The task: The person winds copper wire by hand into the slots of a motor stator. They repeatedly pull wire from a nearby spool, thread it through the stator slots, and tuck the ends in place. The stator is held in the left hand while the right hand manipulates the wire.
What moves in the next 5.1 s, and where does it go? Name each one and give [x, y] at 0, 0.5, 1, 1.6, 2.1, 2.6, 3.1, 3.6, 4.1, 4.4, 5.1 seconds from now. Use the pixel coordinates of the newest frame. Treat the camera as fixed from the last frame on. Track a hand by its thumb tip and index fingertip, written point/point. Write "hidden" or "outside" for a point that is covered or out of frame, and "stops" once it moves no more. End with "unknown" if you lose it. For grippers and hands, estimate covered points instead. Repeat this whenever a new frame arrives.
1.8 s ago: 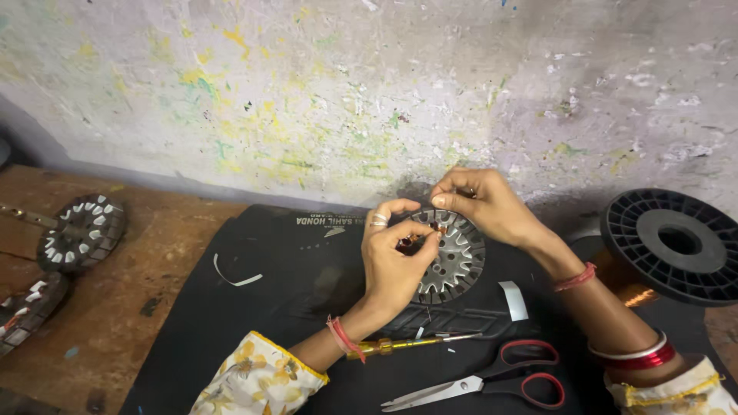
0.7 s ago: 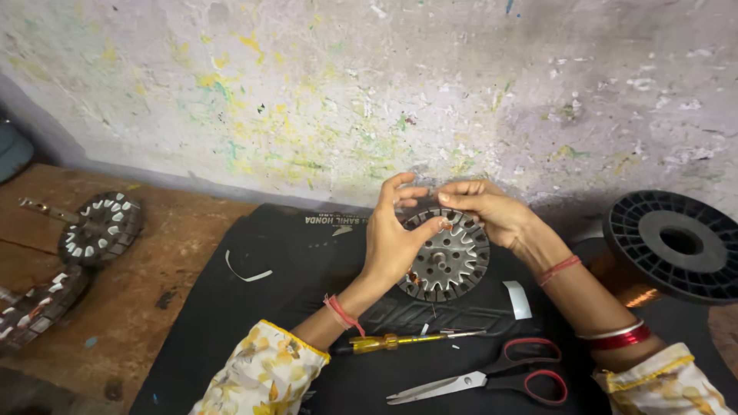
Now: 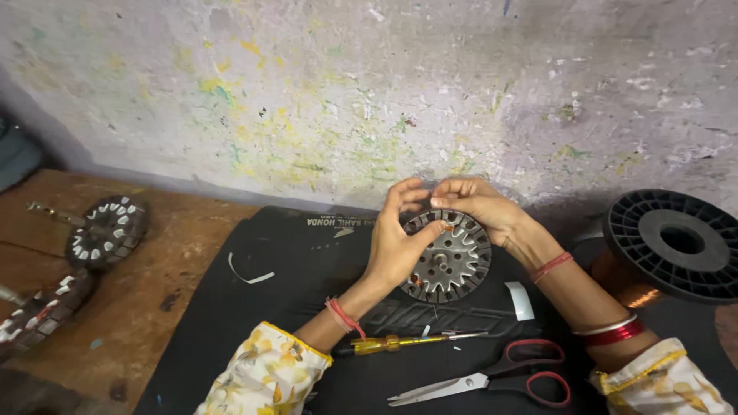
black spool of copper wire: [662, 257] [662, 257] [662, 257] [662, 257] [662, 257] [662, 257] [662, 257] [662, 257] [662, 257] [662, 257] [644, 252]
thin copper wire strand: [432, 201] [433, 206] hidden hidden hidden hidden hidden [487, 219] [472, 219] hidden hidden
left hand: [442, 227]/[417, 181] [439, 229]/[431, 195] [446, 227]/[446, 225] [446, 236]/[440, 231] [439, 232]/[436, 227] [437, 230]/[440, 224] [431, 232]/[434, 226] [433, 230]/[436, 222] [439, 239]/[439, 234] [439, 236]/[441, 228] [430, 230]/[433, 225]
right hand: [434, 202]/[435, 202] [437, 214]/[433, 213] [447, 228]/[441, 222] [457, 231]/[442, 222] [695, 117]/[693, 74] [557, 194]/[538, 172] [460, 260]/[438, 199] [504, 219]/[502, 211] [480, 217]/[479, 212] [559, 188]/[565, 175] [580, 229]/[631, 189]

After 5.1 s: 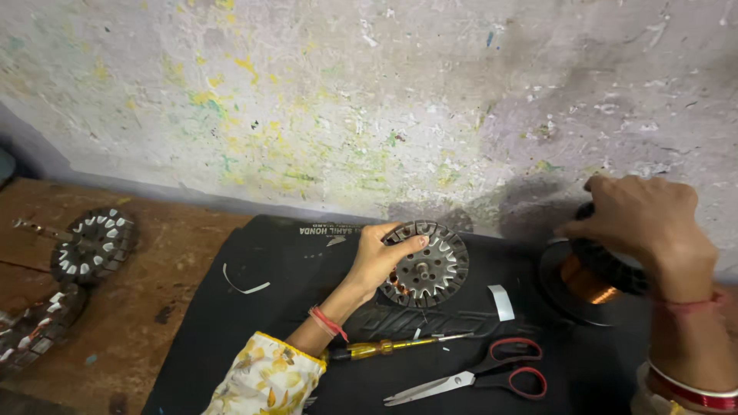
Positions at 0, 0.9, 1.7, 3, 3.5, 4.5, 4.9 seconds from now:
black spool of copper wire: [611, 258] [617, 267] [620, 261] [641, 256] stops
right hand: [556, 239]/[599, 202] [594, 267]/[611, 181] [588, 271]/[607, 205] [459, 235]/[438, 231] [440, 218]/[435, 217] [457, 220]/[448, 214] [451, 225]/[441, 219]

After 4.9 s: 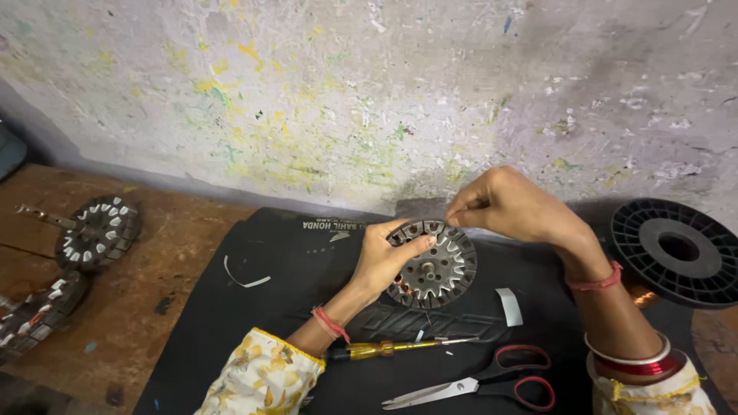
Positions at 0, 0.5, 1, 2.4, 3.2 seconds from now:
thin copper wire strand: [445, 225] [448, 248] [445, 283] [424, 224] [436, 218]
left hand: [431, 242]/[433, 230] [431, 244]/[424, 229] [433, 243]/[429, 227] [431, 245]/[417, 244] [430, 241]/[419, 198]
right hand: [458, 222]/[449, 215] [463, 251]/[446, 243] [461, 293]/[441, 287] [430, 214]/[432, 211] [442, 220]/[439, 218]

